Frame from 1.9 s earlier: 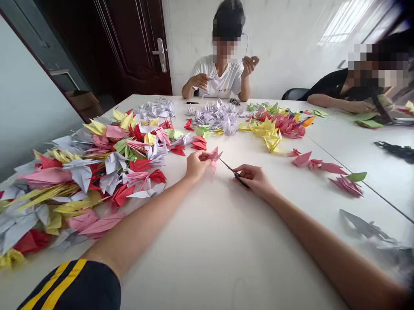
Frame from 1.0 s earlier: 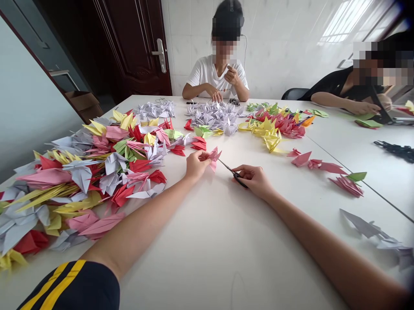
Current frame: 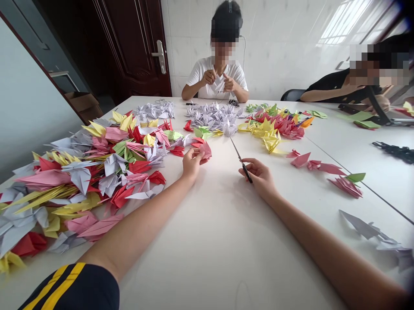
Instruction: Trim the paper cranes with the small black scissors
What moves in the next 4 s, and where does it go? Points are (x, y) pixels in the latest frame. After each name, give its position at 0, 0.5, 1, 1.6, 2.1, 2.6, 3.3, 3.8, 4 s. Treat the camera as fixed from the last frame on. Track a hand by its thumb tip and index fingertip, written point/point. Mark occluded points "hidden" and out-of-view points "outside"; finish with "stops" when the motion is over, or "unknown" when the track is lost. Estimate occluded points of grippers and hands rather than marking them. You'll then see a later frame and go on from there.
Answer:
small black scissors: (243, 164) (232, 169) (233, 171) (232, 176) (232, 175) (232, 175) (233, 170) (232, 172) (234, 169)
left hand: (206, 150)/(203, 153) (203, 149)/(202, 152) (201, 156)/(206, 152) (203, 156)/(208, 153) (202, 157)/(209, 153) (201, 157)/(208, 152) (200, 149)/(200, 150) stops
right hand: (239, 169)/(239, 162) (234, 176)/(233, 169) (235, 179)/(232, 173) (233, 182)/(231, 178) (232, 182)/(230, 177) (232, 182)/(229, 175) (234, 178)/(233, 170) stops

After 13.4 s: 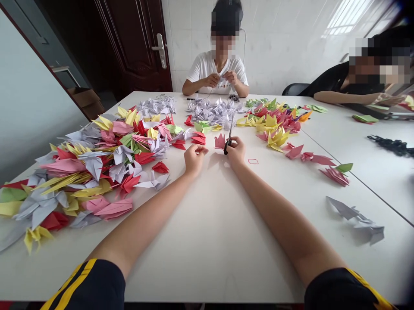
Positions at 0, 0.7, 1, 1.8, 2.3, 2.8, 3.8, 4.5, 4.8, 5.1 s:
small black scissors: (229, 139) (232, 146) (231, 145) (218, 155) (215, 159) stops
pink paper crane: (220, 142) (220, 142) (223, 149) (201, 136) (197, 137) (200, 139) (197, 138) stops
left hand: (208, 148)/(205, 152) (217, 151)/(211, 145) (220, 157)/(215, 149) (200, 146)/(198, 143) (198, 146)/(198, 144) (200, 145)/(199, 145) (199, 146)/(199, 145) (196, 148)/(200, 143) (195, 148)/(195, 142) (197, 146)/(195, 142)
right hand: (225, 148)/(227, 141) (223, 156)/(227, 150) (224, 155)/(228, 149) (214, 160)/(221, 158) (211, 164)/(222, 164) (212, 163)/(222, 163) stops

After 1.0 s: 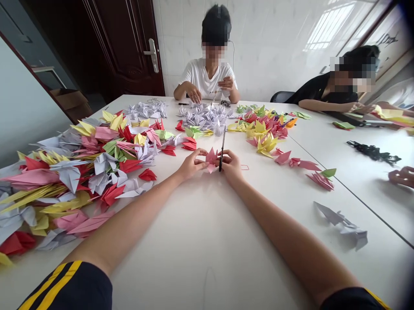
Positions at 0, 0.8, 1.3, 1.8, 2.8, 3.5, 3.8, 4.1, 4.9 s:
small black scissors: (222, 152) (208, 163) (206, 167) stops
pink paper crane: (211, 159) (190, 146) (186, 146) (188, 148) (186, 147) stops
left hand: (210, 164)/(206, 156) (191, 153)/(189, 150) (189, 153)/(189, 151) (191, 152)/(190, 152) (190, 153)/(190, 153) (187, 155)/(191, 150) (185, 154)/(186, 149) (187, 153)/(186, 149) (185, 154)/(188, 151)
right hand: (215, 162)/(219, 157) (204, 168)/(212, 166) (202, 173)/(213, 171) (202, 171)/(213, 171) stops

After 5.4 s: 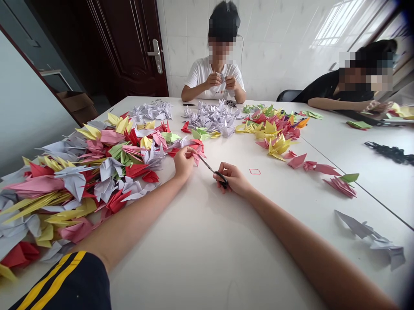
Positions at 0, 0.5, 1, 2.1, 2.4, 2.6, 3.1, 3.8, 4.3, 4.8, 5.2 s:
small black scissors: (214, 172) (215, 172) (214, 172) (198, 194) (193, 210) (197, 204) (215, 171) (216, 170) (215, 170) stops
right hand: (212, 174)/(222, 176) (212, 175)/(222, 176) (211, 175)/(222, 176) (197, 203)/(205, 199) (196, 216)/(202, 209) (199, 212)/(203, 206) (217, 176)/(224, 176) (217, 168)/(225, 174) (215, 170)/(223, 174) (214, 170)/(223, 175) (212, 175)/(220, 176)

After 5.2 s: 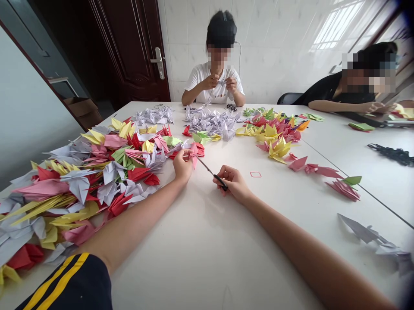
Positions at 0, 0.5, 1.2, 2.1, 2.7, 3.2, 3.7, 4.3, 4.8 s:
small black scissors: (214, 176) (213, 175) (220, 166) (213, 172) (239, 156) (226, 162) stops
pink paper crane: (194, 154) (196, 155) (194, 154) (189, 153) (239, 123) hidden hidden hidden hidden
left hand: (192, 157)/(193, 154) (194, 159)/(196, 157) (195, 155)/(193, 155) (189, 155)/(188, 151) (184, 146)/(185, 150) (199, 156)/(199, 158) (204, 162)/(207, 161) (186, 148)/(182, 132) (103, 129)/(100, 130)
right hand: (213, 178)/(221, 179) (211, 178)/(218, 179) (220, 172)/(222, 168) (214, 177)/(213, 173) (236, 159)/(240, 160) (225, 167)/(235, 164) (225, 165)/(232, 164) (224, 166)/(229, 165) (223, 166)/(227, 167)

